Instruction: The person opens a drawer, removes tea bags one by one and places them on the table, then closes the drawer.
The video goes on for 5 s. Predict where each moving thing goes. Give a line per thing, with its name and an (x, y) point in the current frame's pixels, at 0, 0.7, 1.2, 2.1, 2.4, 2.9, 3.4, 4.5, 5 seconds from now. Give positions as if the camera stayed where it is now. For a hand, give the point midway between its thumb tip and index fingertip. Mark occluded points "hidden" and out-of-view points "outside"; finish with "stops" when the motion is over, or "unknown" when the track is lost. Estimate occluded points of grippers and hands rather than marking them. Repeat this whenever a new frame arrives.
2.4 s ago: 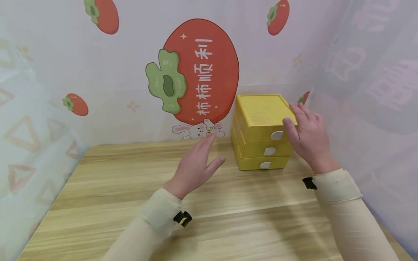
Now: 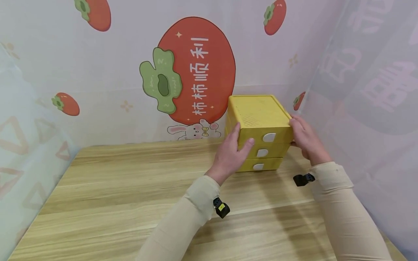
yellow three-drawer cabinet: (259, 133) (252, 134) (246, 134) (235, 135) (230, 136) (224, 137) (217, 138) (198, 138) (191, 139)
yellow drawer with white handle: (267, 136) (260, 137) (253, 139) (241, 140) (235, 141) (228, 142) (220, 143) (200, 143) (193, 145)
left hand: (244, 130) (234, 130) (227, 130) (212, 125) (203, 123) (195, 123) (185, 122) (164, 121) (155, 122)
right hand: (288, 115) (280, 115) (274, 116) (261, 117) (254, 118) (248, 118) (241, 118) (223, 119) (214, 119)

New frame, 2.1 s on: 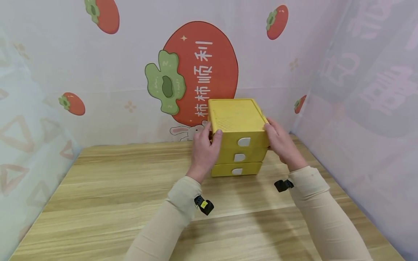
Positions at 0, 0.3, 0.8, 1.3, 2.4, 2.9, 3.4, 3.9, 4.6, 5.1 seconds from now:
yellow three-drawer cabinet: (238, 136) (232, 136) (226, 137) (219, 138) (201, 138) (194, 140) (185, 139) (181, 139) stops
yellow drawer with white handle: (243, 141) (238, 141) (230, 142) (223, 143) (204, 144) (196, 145) (187, 144) (183, 144) stops
left hand: (215, 126) (207, 123) (199, 124) (188, 122) (168, 122) (159, 122) (150, 122) stops
right hand: (263, 119) (256, 119) (250, 119) (243, 120) (226, 120) (217, 120) (210, 120) (206, 120) stops

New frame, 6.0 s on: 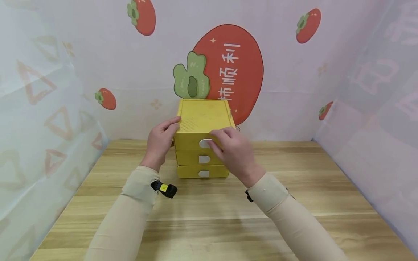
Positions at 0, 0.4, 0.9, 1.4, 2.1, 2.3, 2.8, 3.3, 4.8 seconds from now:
yellow drawer with white handle: (204, 143) (203, 143) (203, 143) (203, 143) (203, 149) (203, 151) (205, 155) (206, 157) (205, 164)
right hand: (207, 138) (200, 143) (200, 144) (200, 145) (200, 154) (200, 158) (201, 166) (201, 170) (200, 185)

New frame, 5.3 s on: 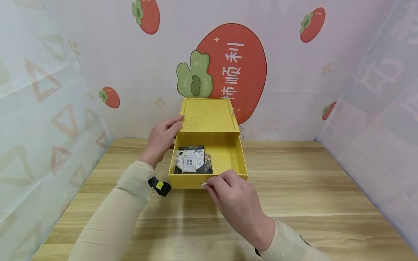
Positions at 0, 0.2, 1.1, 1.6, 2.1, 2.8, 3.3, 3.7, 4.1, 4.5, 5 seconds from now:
white and black tea bag: (190, 160) (190, 160) (190, 160) (190, 160) (190, 160) (188, 161) (188, 164) (187, 164) (186, 164) (187, 158) (198, 142)
right hand: (202, 189) (202, 189) (212, 169) (213, 152) (202, 155) (197, 157) (198, 162) (197, 162) (195, 167) (197, 159) (206, 141)

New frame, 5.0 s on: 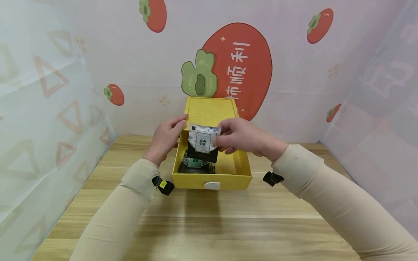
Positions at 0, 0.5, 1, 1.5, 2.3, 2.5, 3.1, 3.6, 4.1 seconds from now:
white and black tea bag: (203, 143) (220, 128) (242, 115) (259, 113) (262, 130) (258, 136) (252, 150) (253, 153) (253, 156)
right hand: (211, 142) (226, 124) (246, 111) (261, 111) (264, 129) (259, 136) (252, 152) (251, 159) (252, 164)

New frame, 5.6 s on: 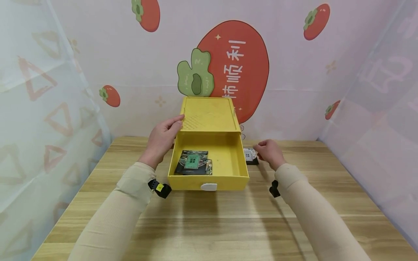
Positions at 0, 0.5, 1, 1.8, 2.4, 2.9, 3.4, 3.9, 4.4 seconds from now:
right hand: (253, 147) (255, 129) (246, 122) (216, 144) (205, 156) (200, 158) (198, 154) (194, 159) (192, 168)

